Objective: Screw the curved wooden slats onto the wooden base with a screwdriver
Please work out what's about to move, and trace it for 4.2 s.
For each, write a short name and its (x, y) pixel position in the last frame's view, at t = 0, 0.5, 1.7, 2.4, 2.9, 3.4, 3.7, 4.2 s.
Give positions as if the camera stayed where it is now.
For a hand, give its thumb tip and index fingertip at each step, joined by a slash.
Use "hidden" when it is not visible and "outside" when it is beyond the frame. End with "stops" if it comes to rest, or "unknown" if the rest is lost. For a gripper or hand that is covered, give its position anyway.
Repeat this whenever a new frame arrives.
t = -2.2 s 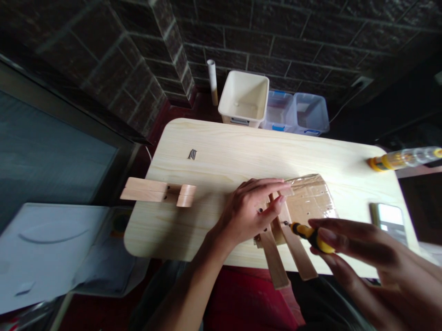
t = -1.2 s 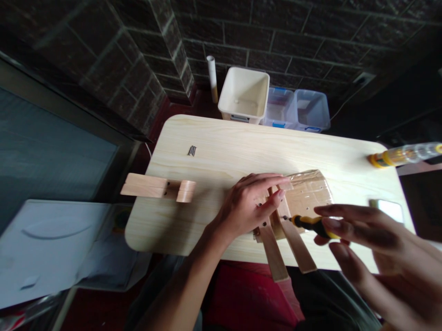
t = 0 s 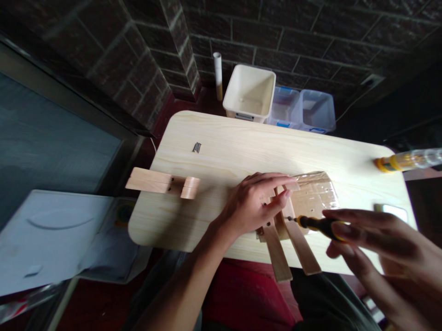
right hand: (348, 255)/(332, 244) (342, 258)/(331, 236) (332, 249)/(330, 239) (340, 250)/(335, 238) (345, 252)/(334, 241) (341, 252)/(328, 240) (341, 256)/(330, 238) (339, 256)/(334, 235)

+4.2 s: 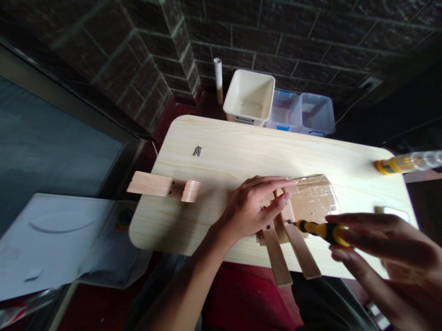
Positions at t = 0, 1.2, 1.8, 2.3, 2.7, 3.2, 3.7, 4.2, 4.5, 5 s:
yellow and black screwdriver: (318, 230) (317, 229) (313, 228) (311, 227) (305, 228) (298, 238) (317, 225) (431, 223) outside outside
brown box-shaped base with curved wooden slats attached: (298, 210) (297, 210) (296, 210) (297, 210) (296, 209) (296, 208) (300, 209) (307, 213) stops
left hand: (287, 198)/(296, 187) (289, 197)/(297, 187) (288, 197)/(297, 187) (288, 197)/(296, 187) (288, 197)/(296, 186) (288, 196)/(297, 186) (289, 210)/(296, 182) (286, 221)/(297, 219) (289, 218)/(299, 218) (302, 230)/(307, 215)
right hand: (338, 260)/(332, 239) (339, 261)/(341, 247) (331, 258)/(329, 245) (321, 251)/(315, 238) (315, 253)/(310, 243) (312, 268)/(299, 254) (325, 247)/(328, 226) outside outside outside

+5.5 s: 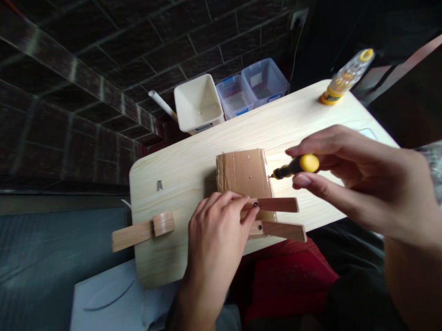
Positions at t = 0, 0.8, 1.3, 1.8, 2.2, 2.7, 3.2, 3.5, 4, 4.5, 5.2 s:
yellow and black screwdriver: (293, 167) (283, 183) (289, 200) (289, 229) (274, 234) (258, 229) (256, 225) (255, 227) (257, 225) (268, 213) (271, 210)
brown box-shaped base with curved wooden slats attached: (246, 189) (241, 187) (238, 193) (232, 197) (232, 196) (231, 209) stops
left hand: (254, 209)/(253, 203) (256, 208)/(256, 209) (250, 202)/(255, 198) (259, 224)/(258, 215) (255, 219)/(259, 213) (216, 222)/(242, 215) (228, 225)/(250, 222) (229, 225)/(251, 224) stops
right hand: (298, 187)/(293, 157) (291, 198)/(282, 177) (299, 221)/(287, 199) (303, 249)/(287, 226) (295, 252)/(263, 232) (263, 231)/(266, 240) (261, 226)/(275, 239) (256, 227)/(270, 236) (262, 223)/(273, 235) (272, 218)/(270, 216) (271, 217)/(273, 213)

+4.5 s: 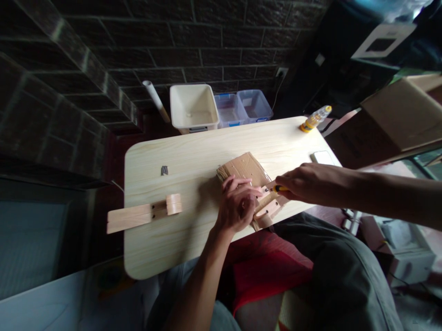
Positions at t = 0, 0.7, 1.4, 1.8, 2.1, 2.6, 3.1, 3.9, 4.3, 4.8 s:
left hand: (254, 194)/(263, 201) (254, 195)/(264, 200) (254, 194)/(264, 201) (254, 194)/(263, 201) (255, 194)/(263, 200) (257, 197)/(263, 196) (254, 196)/(261, 191) (256, 196)/(262, 200) stops

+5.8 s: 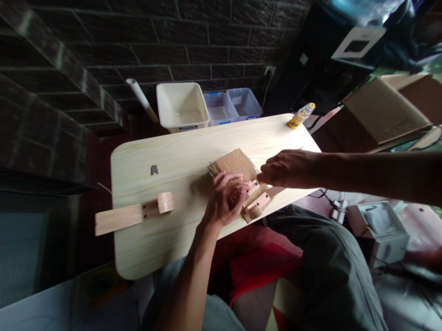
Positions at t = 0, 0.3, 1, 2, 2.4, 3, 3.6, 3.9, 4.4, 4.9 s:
right hand: (270, 177)/(265, 182) (273, 176)/(268, 182) (271, 178)/(268, 182) (268, 180)/(271, 180) (273, 180)/(266, 175) (271, 180)/(266, 180) (267, 180)/(270, 179) (269, 185)/(267, 187) stops

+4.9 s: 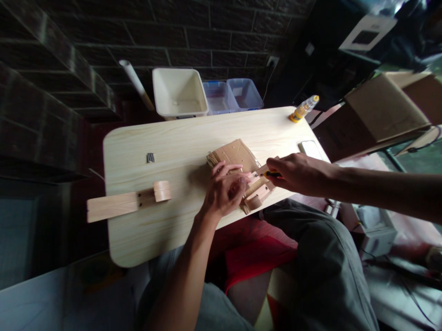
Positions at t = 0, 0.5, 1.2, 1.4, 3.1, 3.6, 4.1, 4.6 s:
right hand: (269, 176)/(271, 174) (269, 176)/(273, 173) (273, 178)/(266, 178) (272, 177)/(267, 180) (268, 177)/(262, 175) (268, 176)/(268, 173) (272, 177)/(265, 180) (272, 178)/(261, 173)

